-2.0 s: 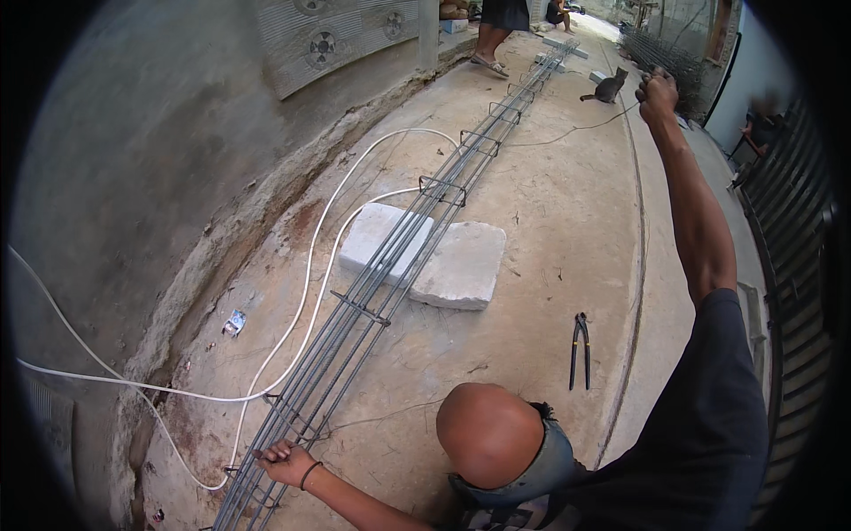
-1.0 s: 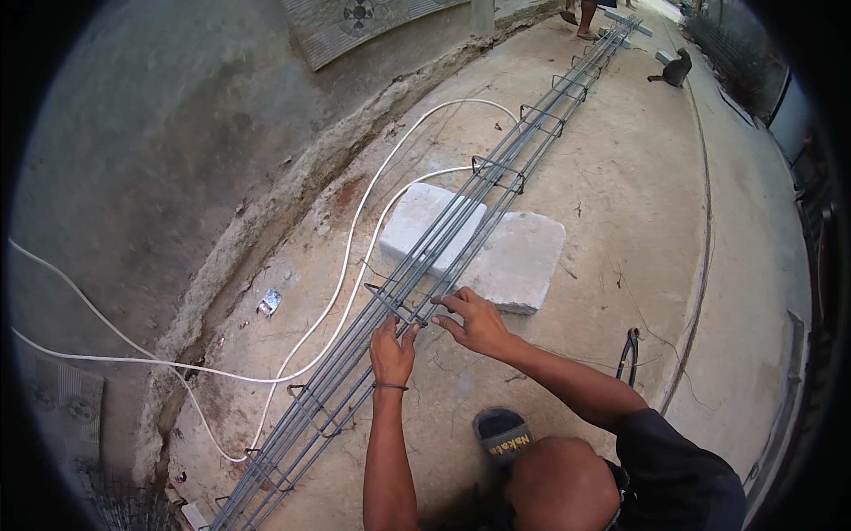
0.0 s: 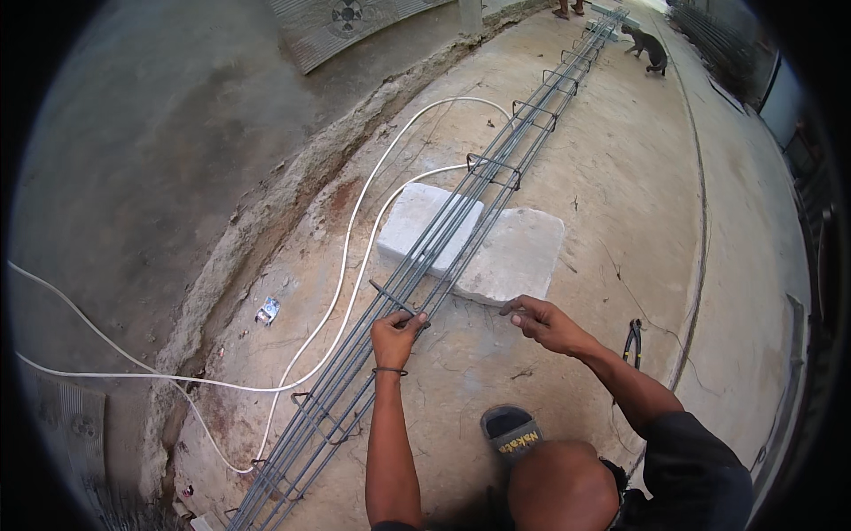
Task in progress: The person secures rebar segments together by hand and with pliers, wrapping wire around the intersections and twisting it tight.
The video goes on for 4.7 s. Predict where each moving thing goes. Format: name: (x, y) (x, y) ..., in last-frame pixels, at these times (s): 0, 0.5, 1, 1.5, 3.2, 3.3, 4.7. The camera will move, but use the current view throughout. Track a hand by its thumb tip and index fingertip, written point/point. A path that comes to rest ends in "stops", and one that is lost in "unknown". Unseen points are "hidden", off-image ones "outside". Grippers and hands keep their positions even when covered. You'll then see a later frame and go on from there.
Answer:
thin tie wire: (472, 311) (457, 311) (427, 317) (429, 319) (433, 325) (433, 324) (424, 342)
left hand: (423, 318)/(415, 318) (420, 319)/(408, 323) (421, 316)/(410, 304) (412, 316)/(414, 310) (431, 329)/(417, 323) (429, 329)/(416, 324) (438, 336)/(434, 334)
right hand: (517, 314)/(508, 315) (478, 325)/(476, 323) (426, 318)/(424, 319) (428, 321)/(428, 319) (437, 325)/(440, 329) (437, 322)/(440, 326) (408, 326)/(414, 321)

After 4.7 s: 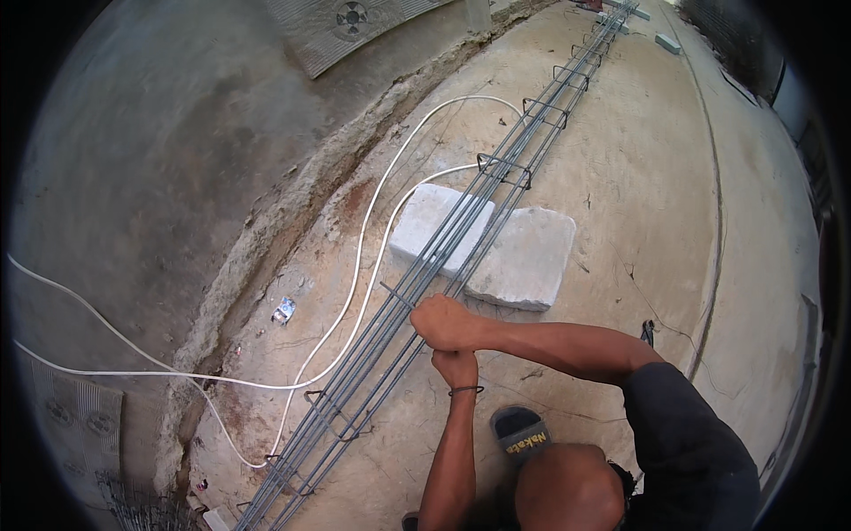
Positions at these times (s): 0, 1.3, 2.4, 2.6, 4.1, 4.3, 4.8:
dark-handled wire pliers: (648, 335) (648, 335) (493, 344) (479, 339) (488, 344) (491, 326) (486, 290)
thin tie wire: (441, 340) (479, 368) (459, 328) (452, 325) (475, 325) (490, 312) (474, 299)
left hand: (455, 334)/(452, 332) (430, 322)/(434, 317) (450, 328)/(451, 322) (450, 327)/(455, 323) (463, 310)/(476, 316) (460, 303)/(484, 294) (461, 280)/(474, 275)
right hand: (425, 324)/(432, 318) (607, 364)/(622, 356) (514, 343)/(495, 341) (507, 339)/(484, 340) (513, 354)/(514, 362) (523, 330)/(521, 322) (517, 282)/(511, 272)

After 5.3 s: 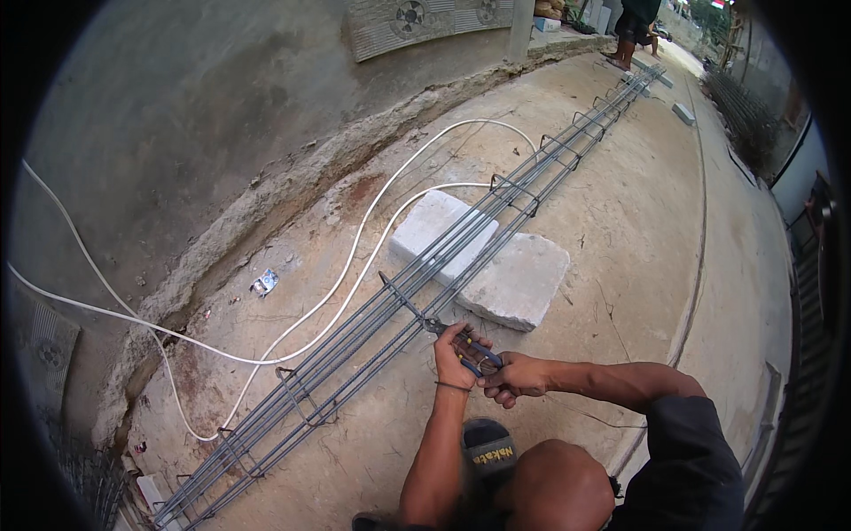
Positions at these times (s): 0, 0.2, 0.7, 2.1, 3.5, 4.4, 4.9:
dark-handled wire pliers: (473, 350) (470, 350) (470, 358) (465, 376) stops
thin tie wire: (455, 335) (451, 331) (458, 339) (492, 328) (474, 400) (361, 429) (325, 413)
left hand: (458, 321)/(464, 331) (461, 323)/(465, 334) (461, 324)/(468, 333) (454, 308)/(459, 302) (421, 381)/(431, 367) (279, 401)/(279, 410) (303, 407)/(299, 403)
right hand: (482, 384)/(489, 385) (491, 383)/(496, 360) (486, 386)/(492, 368) (486, 349)/(488, 354) (504, 408)/(496, 410) (391, 428)/(385, 426) (342, 416)/(341, 422)

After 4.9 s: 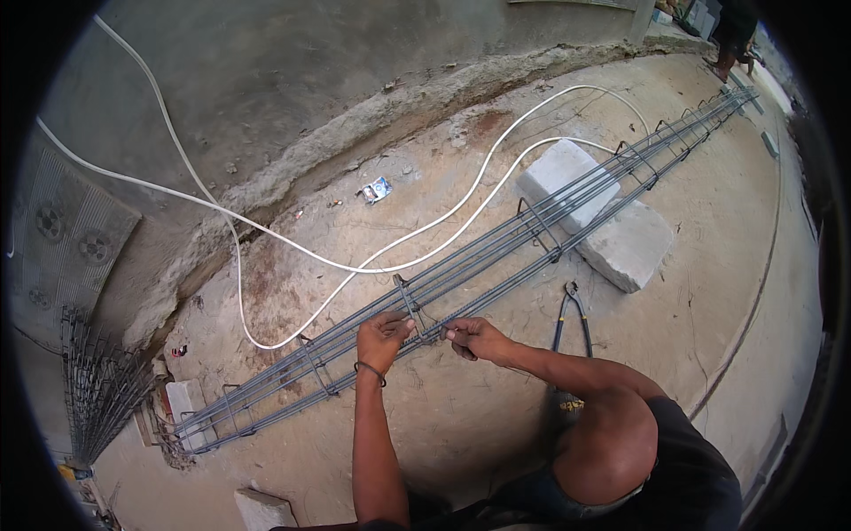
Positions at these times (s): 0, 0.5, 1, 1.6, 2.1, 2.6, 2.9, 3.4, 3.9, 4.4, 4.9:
thin tie wire: (432, 332) (440, 334) (419, 337) (428, 343) (422, 338) (424, 337) (427, 347) (440, 345) (428, 349) (418, 349) (425, 346)
left hand: (413, 322)/(406, 317) (431, 309)/(426, 316) (409, 311)/(416, 319) (413, 378)/(420, 363) (420, 342)/(419, 336) (421, 329)/(399, 309) (421, 344)/(404, 331) (430, 344)/(422, 329) (418, 351)/(416, 352) (406, 350)/(405, 344) (417, 336)/(418, 344)
right hand: (448, 338)/(444, 344) (446, 340)/(449, 343) (423, 341)/(429, 341) (426, 342)/(431, 341) (425, 343)/(433, 344) (428, 348)/(430, 343) (439, 353)/(439, 357) (440, 334)/(443, 347) (438, 336)/(434, 344) (425, 336)/(429, 349) (427, 364)/(430, 351)

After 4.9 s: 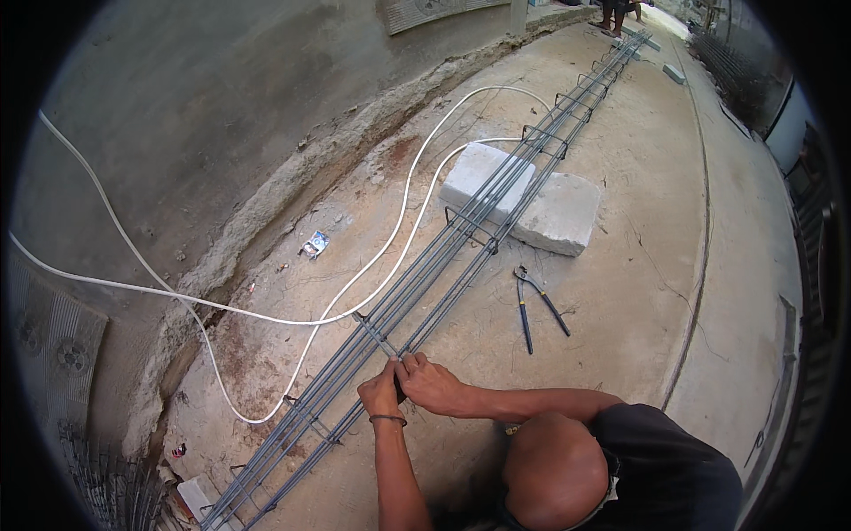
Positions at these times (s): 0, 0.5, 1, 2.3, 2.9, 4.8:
dark-handled wire pliers: (535, 300) (535, 300) (522, 324) (449, 373) (450, 389) (454, 383)
thin tie wire: (400, 368) (439, 384) (435, 387) (458, 354) (421, 370) (422, 367)
left hand: (390, 362)/(393, 369) (390, 361)/(403, 366) (402, 370)/(405, 363) (418, 345)/(429, 342) (416, 356)/(427, 352) (430, 351)/(432, 368)
right hand: (408, 383)/(406, 371) (524, 329)/(545, 309) (530, 347)/(521, 342) (486, 394)/(463, 369) (472, 410)/(462, 420) (469, 414)/(465, 425)

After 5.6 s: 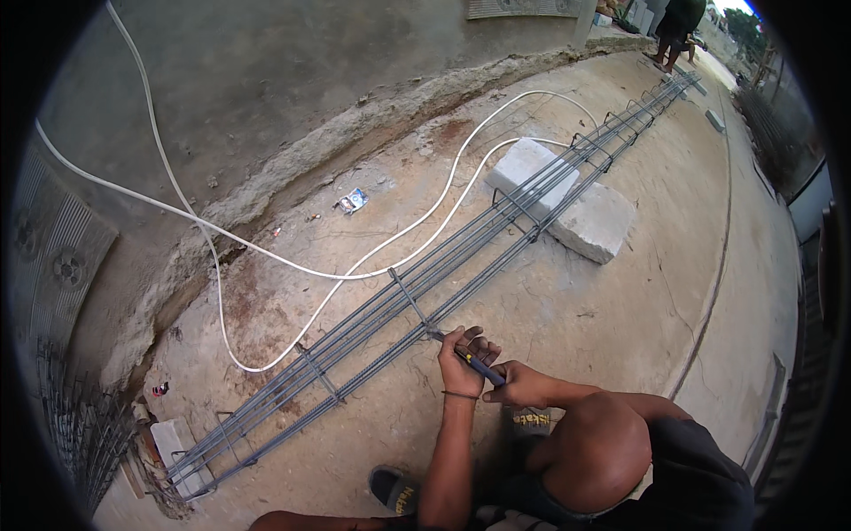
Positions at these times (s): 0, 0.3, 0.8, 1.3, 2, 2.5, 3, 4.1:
thin tie wire: (455, 339) (446, 346) (453, 344) (490, 361) (473, 355) (481, 379) (456, 408) (343, 406)
left hand: (459, 325)/(467, 337) (449, 337)/(463, 339) (453, 339)/(445, 338) (429, 336)/(438, 331) (400, 343)/(413, 341) (450, 353)/(460, 353) (343, 366)/(333, 367) (333, 400)/(320, 390)
right hand: (496, 393)/(497, 384) (498, 393)/(506, 359) (537, 361)/(538, 347) (525, 372)/(520, 371) (519, 352)/(510, 353) (512, 405)/(506, 409) (486, 405)/(488, 410) (350, 410)/(347, 415)

